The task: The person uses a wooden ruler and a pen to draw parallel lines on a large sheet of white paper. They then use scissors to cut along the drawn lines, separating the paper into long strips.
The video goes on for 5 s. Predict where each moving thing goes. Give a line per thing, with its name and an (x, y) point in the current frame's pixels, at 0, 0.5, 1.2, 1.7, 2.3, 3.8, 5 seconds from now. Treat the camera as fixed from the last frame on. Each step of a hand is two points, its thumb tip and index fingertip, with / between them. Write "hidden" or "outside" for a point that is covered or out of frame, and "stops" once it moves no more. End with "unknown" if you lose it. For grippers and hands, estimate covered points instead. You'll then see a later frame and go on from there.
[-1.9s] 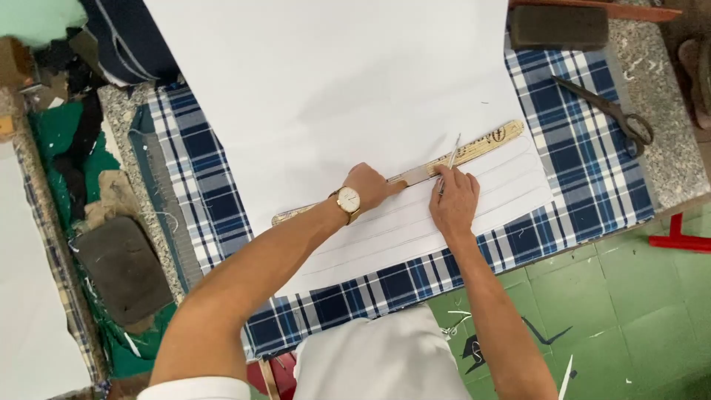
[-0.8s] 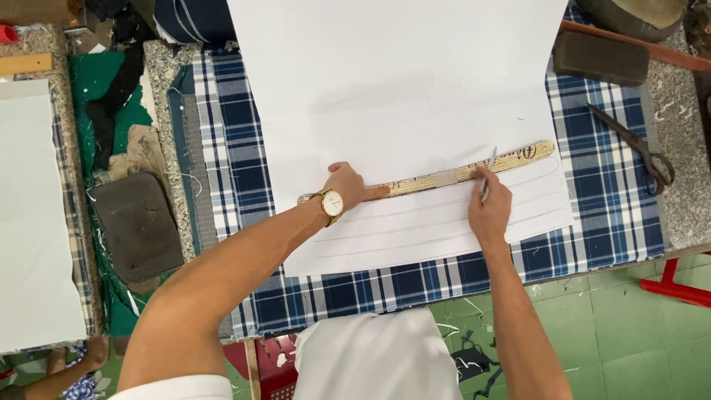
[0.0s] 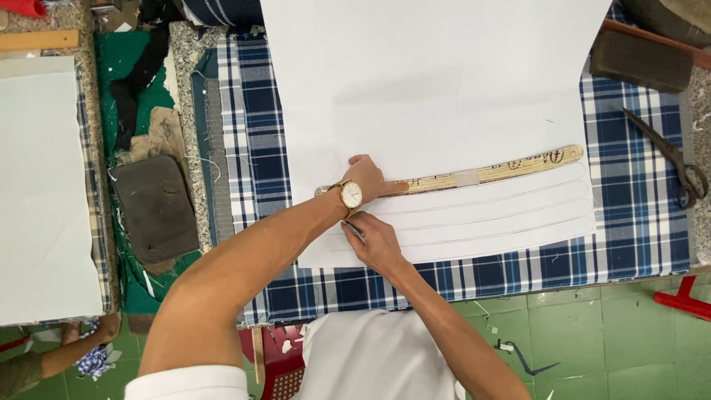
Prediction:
silver pen: (352, 229) (441, 209) (457, 187) (454, 181) (355, 171) (499, 173) (479, 155)
left hand: (369, 192)/(404, 189) (366, 191)/(400, 188) (366, 195)/(401, 188) (395, 209)/(404, 189) (400, 216)/(393, 198) (482, 203)/(472, 181) (490, 204)/(483, 180)
right hand: (344, 225)/(342, 222) (436, 211)/(434, 205) (452, 199)/(444, 188) (448, 196)/(441, 185) (349, 171)/(345, 172) (499, 195)/(487, 178) (480, 157)/(471, 161)

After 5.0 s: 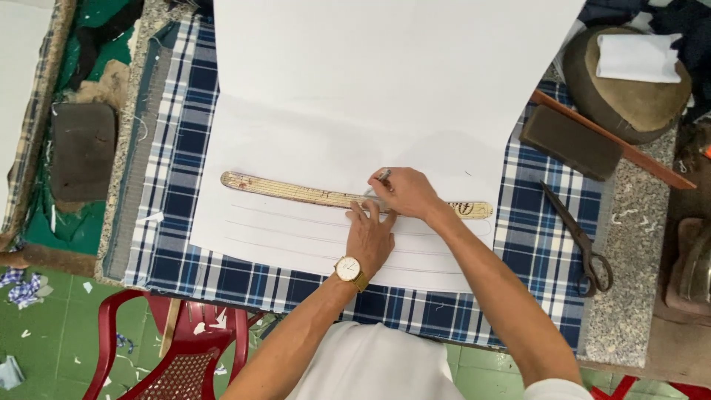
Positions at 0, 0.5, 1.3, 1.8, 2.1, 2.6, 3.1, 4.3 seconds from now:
curved wooden ruler: (355, 201) (354, 200) (355, 201) (359, 182) (358, 182) (361, 183) (367, 185) (360, 184)
silver pen: (377, 182) (500, 238) (469, 225) (472, 204) (467, 213) (468, 216) stops
left hand: (389, 235)/(392, 210) (394, 237)/(394, 209) (405, 240)/(392, 209) (392, 223)/(382, 192) (390, 227)/(380, 195) (388, 230)/(378, 198) (374, 216)/(361, 186) (373, 218)/(362, 188)
right hand: (373, 183)/(372, 186) (494, 238)/(486, 227) (460, 238)/(458, 218) (462, 221)/(460, 199) (457, 226)/(457, 206) (459, 225)/(461, 204) stops

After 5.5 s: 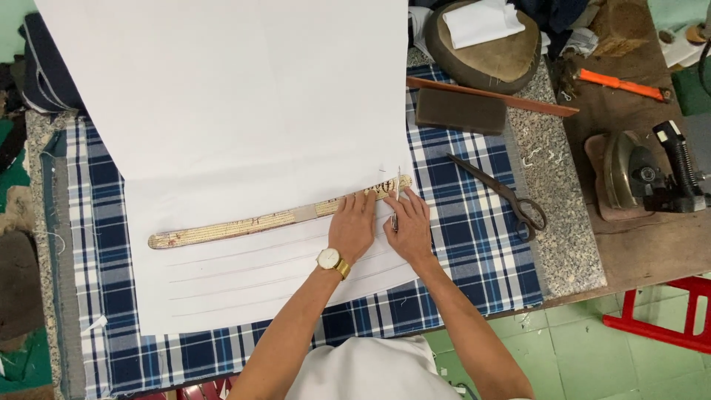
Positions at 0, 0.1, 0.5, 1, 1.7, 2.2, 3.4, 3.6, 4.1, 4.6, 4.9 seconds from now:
silver pen: (396, 200) (398, 199) (417, 199) (386, 169) (372, 173) (421, 157) (376, 225) (356, 260) (398, 196) (398, 198) (401, 193)
left hand: (374, 214)/(375, 192) (374, 213)/(380, 191) (375, 214)/(380, 194) (387, 219)/(382, 196) (392, 222)/(379, 196) (383, 209)/(399, 189) (375, 191)/(398, 188) (372, 191)/(397, 187) (370, 193)/(394, 187) (286, 219)/(318, 211) (300, 215)/(334, 206)
right hand: (391, 219)/(384, 199) (392, 217)/(385, 197) (411, 201)/(407, 186) (379, 166)/(377, 170) (372, 172)/(368, 172) (418, 156)/(417, 163) (370, 218)/(373, 212) (350, 250)/(346, 242) (391, 208)/(391, 195) (389, 211)/(390, 196) (392, 204)/(391, 191)

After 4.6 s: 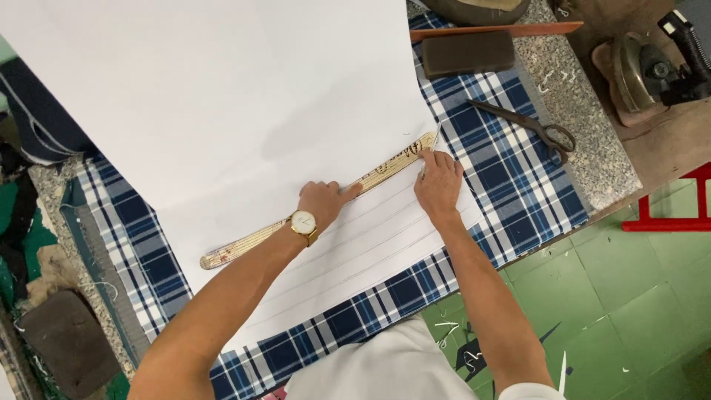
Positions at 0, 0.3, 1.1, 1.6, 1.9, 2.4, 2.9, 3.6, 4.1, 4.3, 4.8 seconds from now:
silver pen: (429, 157) (434, 150) (404, 193) (345, 270) (387, 192) (385, 180) (387, 178) (258, 276) (245, 281) (274, 260) (369, 194)
left hand: (330, 205)/(357, 189) (340, 198)/(369, 181) (343, 191)/(369, 183) (343, 195)/(370, 184) (342, 198)/(363, 186) (253, 240)/(287, 225) (244, 246)/(279, 228) (252, 244)/(286, 226) (258, 242)/(288, 226) (259, 241)/(289, 226) (255, 245)/(284, 226)
right hand: (423, 172)/(420, 157) (427, 164)/(422, 151) (396, 193)/(401, 184) (336, 263)/(327, 255) (379, 200)/(375, 188) (380, 199)/(375, 184) (381, 196)/(375, 182) (249, 281)/(240, 274) (235, 283)/(234, 278) (273, 264)/(265, 260) (367, 197)/(360, 191)

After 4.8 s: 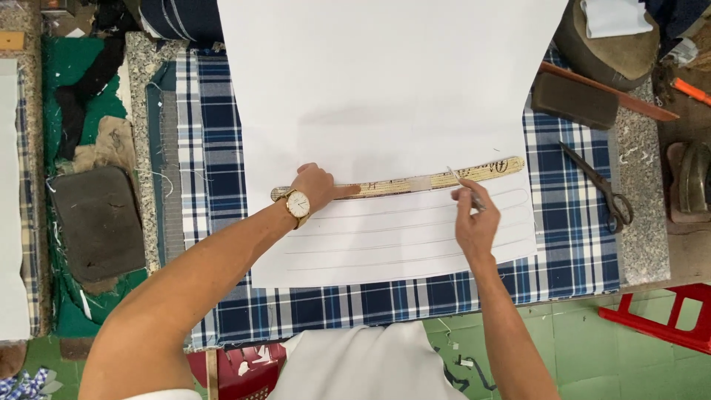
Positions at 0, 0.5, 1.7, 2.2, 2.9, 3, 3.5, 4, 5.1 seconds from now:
curved wooden ruler: (399, 186) (400, 184) (400, 185) (403, 185) (398, 184) (398, 184) (399, 185) (366, 182) (330, 178)
silver pen: (465, 189) (329, 174) (453, 182) (454, 178) (412, 163) (410, 163) (582, 166) (590, 261) (541, 188)
left hand: (318, 197)/(352, 189) (340, 206)/(348, 192) (337, 208)/(355, 190) (436, 201)/(438, 182) (428, 204)/(426, 191) (427, 204)/(427, 188) (435, 203)/(436, 182) (403, 195)/(388, 169) (368, 191)/(353, 169)
right hand: (464, 191)/(457, 183) (329, 170)/(326, 169) (453, 197)/(440, 185) (456, 198)/(444, 185) (411, 161)/(406, 164) (411, 161)/(406, 166) (587, 158)/(571, 162) (594, 266)/(586, 246) (526, 183)/(525, 177)

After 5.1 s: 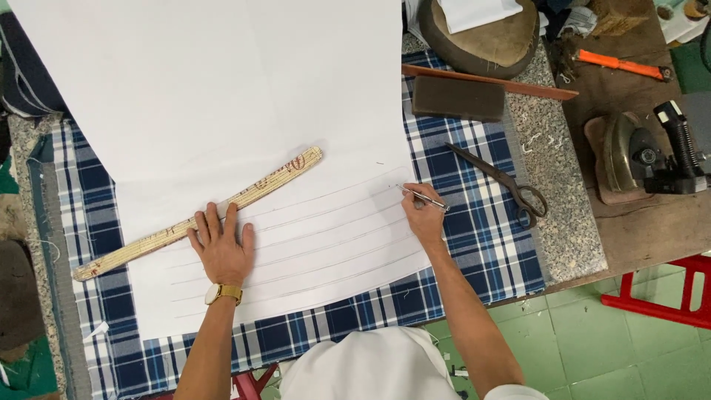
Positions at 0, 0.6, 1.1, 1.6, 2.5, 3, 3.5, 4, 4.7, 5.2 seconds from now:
curved wooden ruler: (203, 220) (202, 220) (205, 219) (206, 218) (207, 219) (208, 218) (205, 218) (202, 221) (215, 224) (225, 232)
silver pen: (422, 197) (446, 203) (433, 218) (426, 215) (463, 254) (434, 233) (446, 233) (442, 245) (438, 242) (434, 256)
left hand: (249, 226)/(233, 206) (249, 225)/(232, 205) (249, 226)/(233, 206) (250, 226)/(233, 206) (250, 226)/(233, 207) (251, 225)/(234, 206) (250, 225)/(233, 206) (248, 226)/(232, 207) (249, 224)/(241, 208) (254, 225)/(249, 216)
right hand: (408, 193)/(403, 187) (434, 196)/(430, 192) (416, 209)/(414, 203) (410, 208)/(407, 204) (448, 239)/(444, 233) (415, 224)/(412, 221) (423, 223)/(419, 223) (436, 232)/(431, 224) (433, 228)/(428, 220) (425, 237)/(425, 228)

